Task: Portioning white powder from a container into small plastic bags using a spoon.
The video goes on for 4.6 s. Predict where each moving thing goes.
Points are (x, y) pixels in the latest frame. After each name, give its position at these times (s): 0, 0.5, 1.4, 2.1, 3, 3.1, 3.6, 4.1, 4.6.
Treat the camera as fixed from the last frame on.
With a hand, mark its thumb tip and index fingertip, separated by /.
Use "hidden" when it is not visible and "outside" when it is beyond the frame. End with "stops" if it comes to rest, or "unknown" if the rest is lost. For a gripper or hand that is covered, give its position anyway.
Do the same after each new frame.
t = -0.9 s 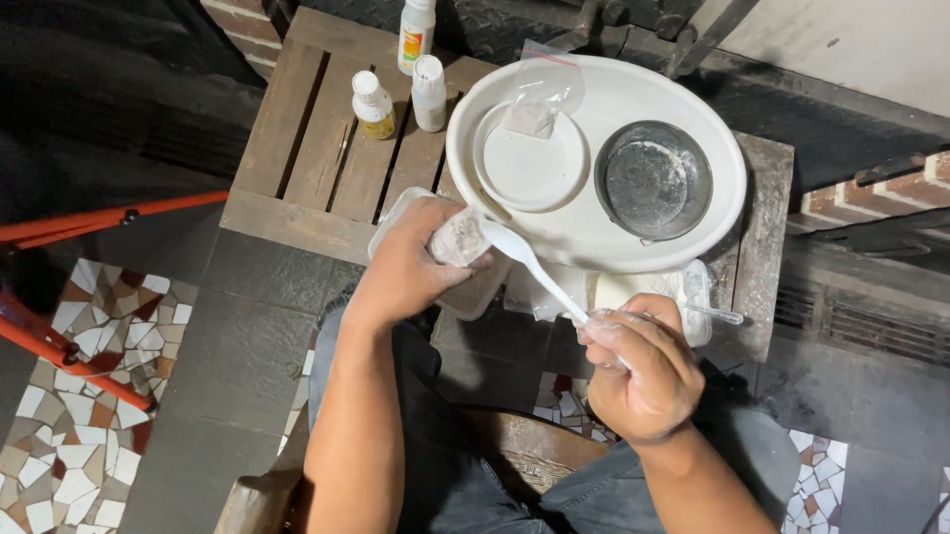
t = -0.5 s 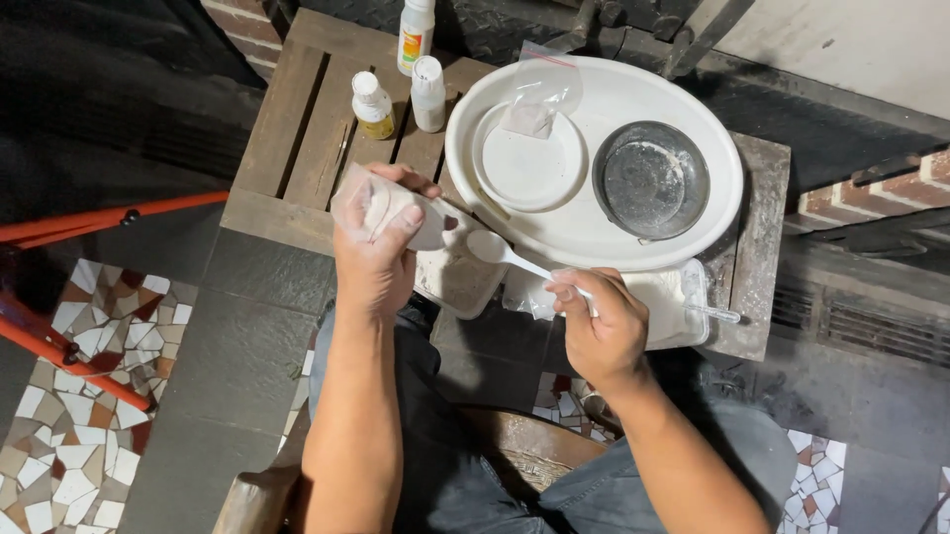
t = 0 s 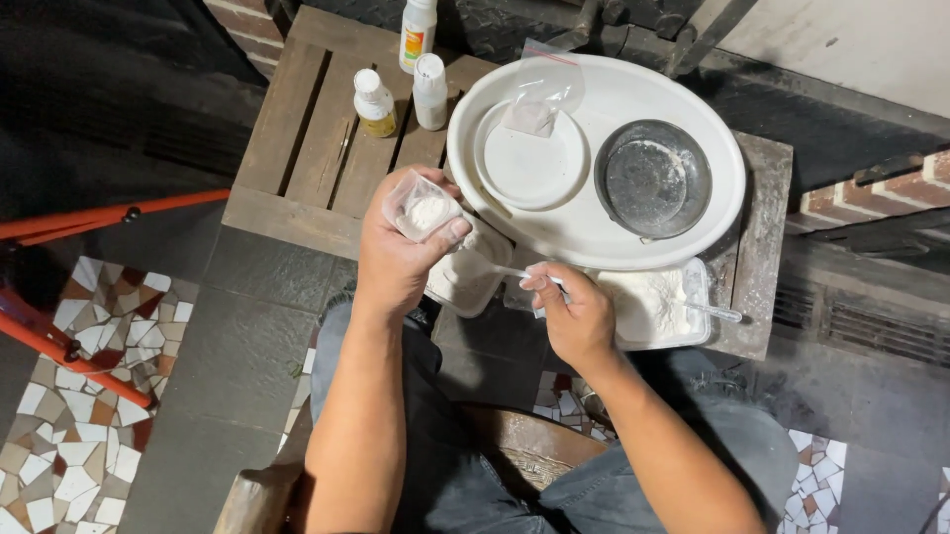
small clear plastic bag of powder: (420, 208) (415, 190) (440, 207) (492, 238) (515, 235) (540, 246) (603, 283) (659, 295) (646, 328)
white plastic spoon: (503, 270) (521, 255) (545, 251) (529, 267) (539, 284) (540, 285) (546, 297) stops
left hand: (467, 221)/(434, 177) (460, 211)/(417, 157) (469, 226)/(450, 186) (504, 271)/(497, 207) (535, 267)/(510, 197) (552, 275)/(535, 205) (610, 327)/(593, 239) (653, 356)/(618, 251) (636, 359)/(630, 282)
right hand: (534, 273)/(528, 274) (543, 267)/(539, 265) (608, 255)/(590, 256) (545, 315)/(546, 313) (571, 324)/(593, 268) (572, 330)/(597, 271) (621, 305)/(629, 308) (676, 314)/(679, 323) (656, 375)/(680, 332)

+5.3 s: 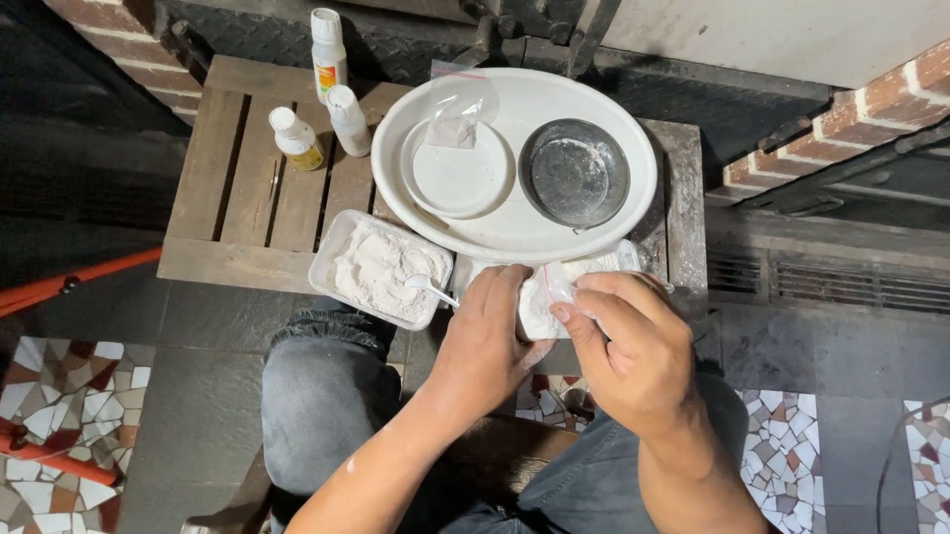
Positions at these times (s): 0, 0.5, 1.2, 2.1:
small clear plastic bag of powder: (545, 301) (563, 286) (529, 300) (396, 241)
left hand: (545, 335)/(527, 268) (577, 343)/(530, 252) (544, 340)/(534, 262) (433, 262)/(394, 204)
right hand: (559, 302)/(572, 309) (564, 288)/(581, 299) (547, 336)/(557, 328) (496, 305)/(503, 262)

